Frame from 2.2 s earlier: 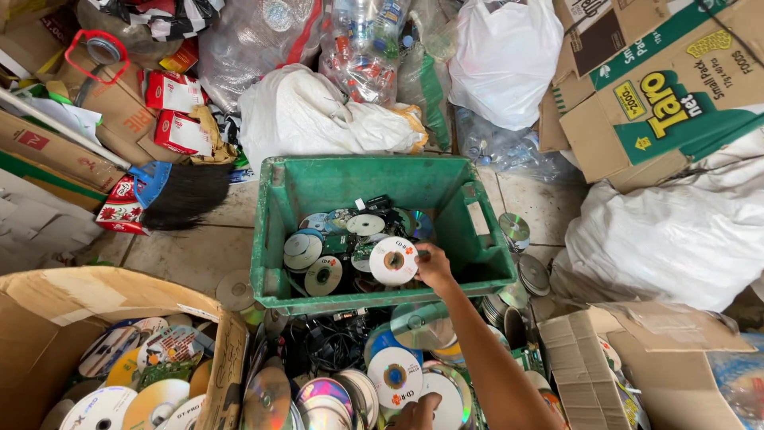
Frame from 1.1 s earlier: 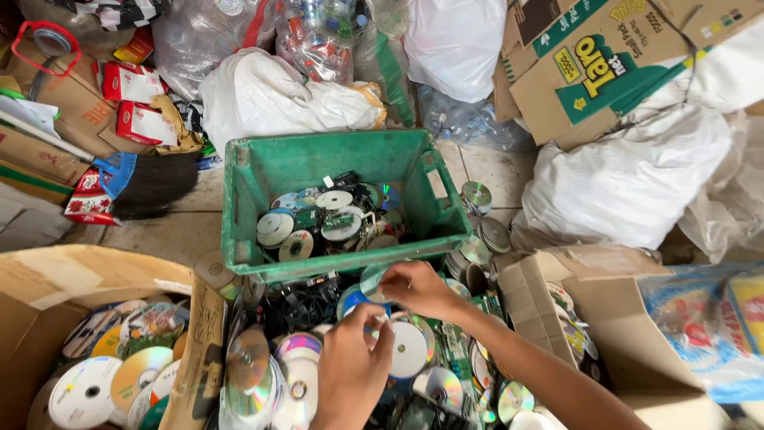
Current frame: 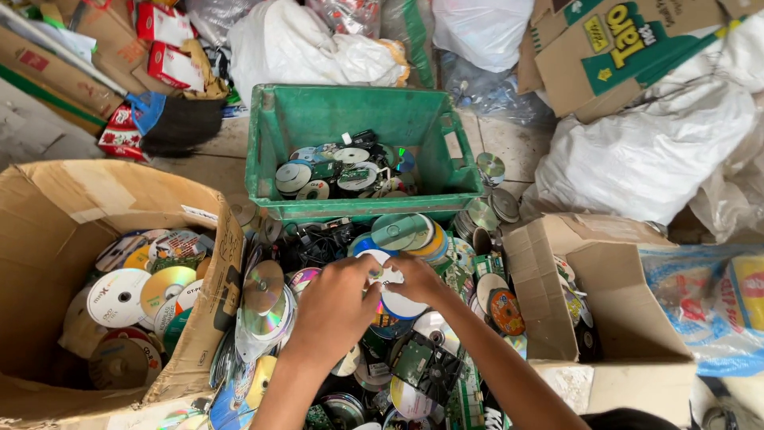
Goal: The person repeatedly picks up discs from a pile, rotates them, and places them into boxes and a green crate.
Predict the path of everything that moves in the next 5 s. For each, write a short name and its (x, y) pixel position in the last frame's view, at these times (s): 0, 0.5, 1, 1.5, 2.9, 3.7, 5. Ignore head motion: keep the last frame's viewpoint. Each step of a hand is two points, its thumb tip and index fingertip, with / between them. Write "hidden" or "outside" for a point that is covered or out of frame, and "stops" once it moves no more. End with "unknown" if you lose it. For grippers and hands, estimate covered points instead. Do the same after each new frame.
white CD-R disc with orange logo: (380, 268) (363, 264) (387, 248) (446, 312) (422, 312) (435, 307) (569, 305)
left hand: (373, 286)/(376, 277) (368, 278)/(364, 282) (375, 280)/(370, 274) (432, 314)/(409, 260) (421, 322)/(398, 285) (424, 308)/(409, 277) (569, 343)/(561, 316)
right hand: (386, 287)/(384, 269) (382, 294)/(365, 250) (395, 289)/(384, 224) (430, 367)/(455, 259) (451, 344)/(435, 370) (477, 318)/(465, 312) (592, 308)/(588, 308)

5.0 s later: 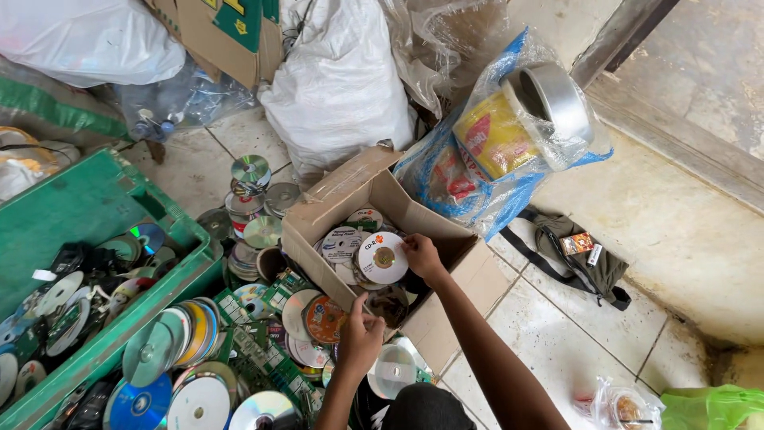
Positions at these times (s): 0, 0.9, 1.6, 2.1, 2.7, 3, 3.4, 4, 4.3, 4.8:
white CD-R disc with orange logo: (383, 257) (370, 271) stops
blue disc: (140, 403) (140, 403) (140, 403) (140, 403) (139, 399) (154, 390) (158, 404) outside outside outside
left hand: (379, 318)/(365, 292) (362, 320)/(370, 312) outside outside outside outside outside outside outside outside
right hand: (402, 243)/(402, 244) (367, 263)/(370, 269) outside (198, 419)/(202, 402) (155, 396)/(192, 367) (176, 385)/(203, 360) (181, 374)/(200, 373) outside outside outside

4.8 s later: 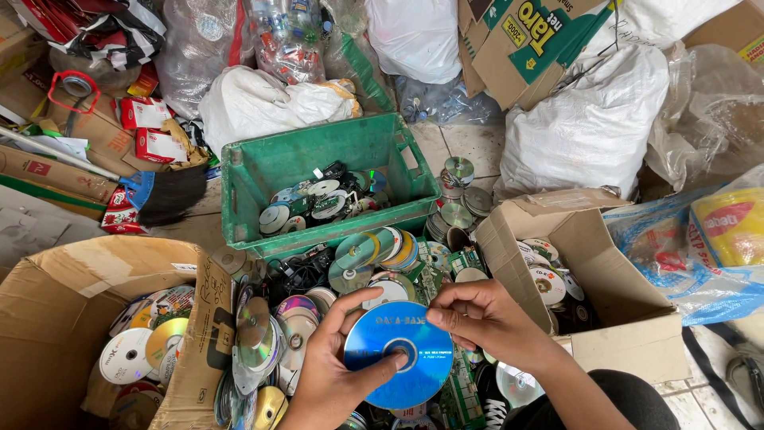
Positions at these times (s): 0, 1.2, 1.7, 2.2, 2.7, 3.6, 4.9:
blue disc: (399, 354) (381, 335) (375, 317) (368, 314) (344, 319) (140, 360) hidden
left hand: (406, 354)/(384, 291) (376, 318)/(366, 291) (369, 311)/(348, 297) (364, 316)/(341, 298) (345, 324)/(334, 295) (125, 375)/(126, 345) (233, 346)/(233, 358)
right hand: (430, 317)/(430, 328) (417, 324)/(433, 335) (415, 320)/(415, 327) (412, 311)/(418, 317) (390, 311)/(393, 321) (285, 351)/(281, 357) (310, 368)/(303, 371)

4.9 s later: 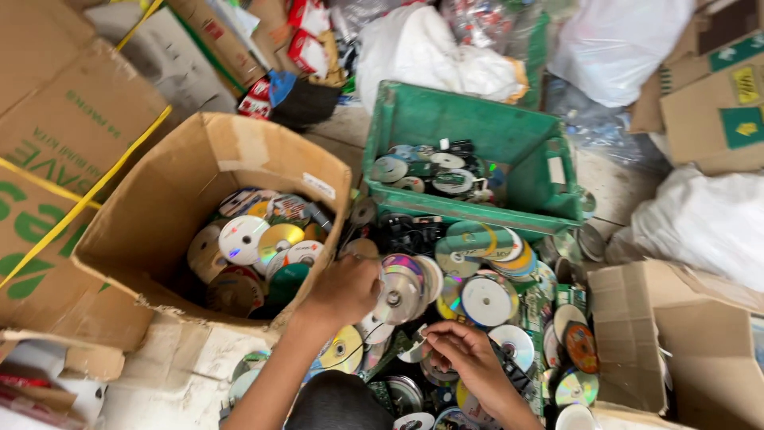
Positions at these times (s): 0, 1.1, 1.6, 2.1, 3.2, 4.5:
white disc with small blue text: (486, 301) (476, 300) (472, 299) (509, 280) (563, 357) (565, 361)
left hand: (373, 281)/(366, 291) (483, 376)/(475, 367) (470, 368)/(466, 362) (505, 317)/(483, 297) (585, 392)/(536, 302) (577, 419)/(538, 304)
right hand: (433, 334)/(420, 333) (473, 316)/(486, 292) (462, 325)/(487, 274) (492, 317)/(522, 250) (627, 372)/(601, 347) (626, 378)/(616, 340)

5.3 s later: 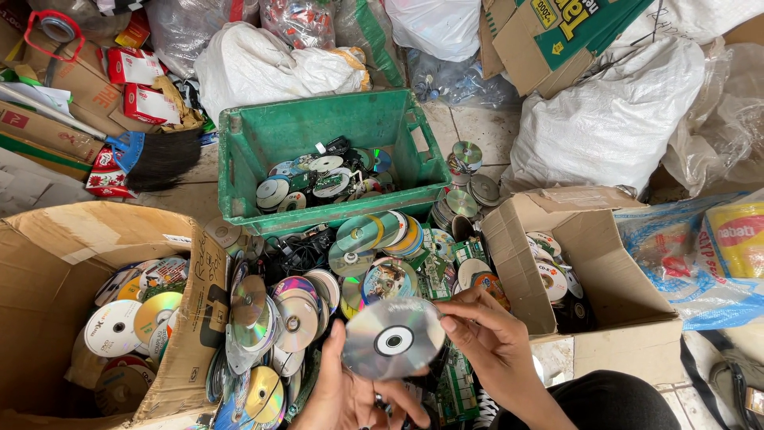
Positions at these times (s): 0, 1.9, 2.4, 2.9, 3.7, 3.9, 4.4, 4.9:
white disc with small blue text: (393, 339) (546, 325) (561, 317) stops
light blue disc with photo label: (389, 283) (389, 283) (389, 283) (389, 283) (389, 283) (379, 289) (378, 288) (364, 273)
right hand: (446, 324)/(432, 303) (559, 308)/(558, 304) (575, 292)/(579, 300) (516, 273)/(510, 274) (405, 312)/(403, 312) (390, 308)/(380, 275) (385, 319)/(375, 266) (379, 312)/(359, 250)

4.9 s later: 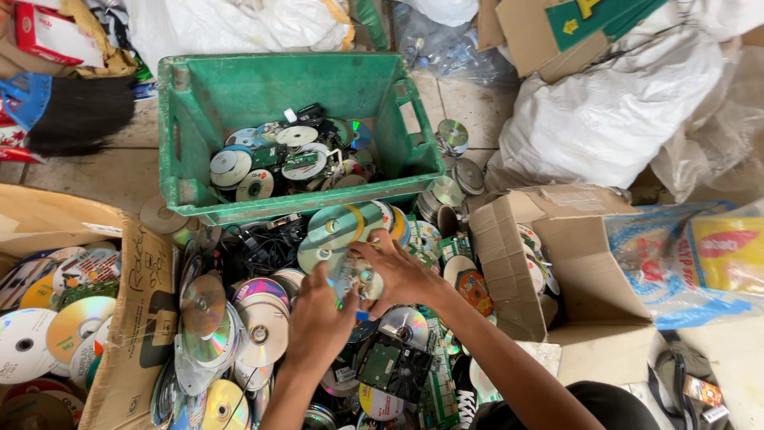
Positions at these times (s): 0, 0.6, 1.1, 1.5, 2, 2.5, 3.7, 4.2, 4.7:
light blue disc with photo label: (356, 278) (356, 347) (380, 386) (389, 394) (407, 378) (393, 383) (369, 375) (273, 359) (82, 323)
left hand: (358, 286)/(329, 264) (370, 362)/(345, 311) (397, 408)/(366, 341) (412, 421)/(381, 346) outside/(380, 348) outside/(372, 349) (372, 424)/(360, 337) (244, 404)/(221, 334) (35, 330)/(23, 329)
right hand: (373, 323)/(351, 251) (403, 408)/(374, 301) (465, 408)/(436, 334) (460, 387)/(436, 349) (467, 357)/(450, 331) (460, 370)/(446, 342) (440, 373)/(422, 342) (374, 384)/(351, 340) (319, 363)/(310, 343)

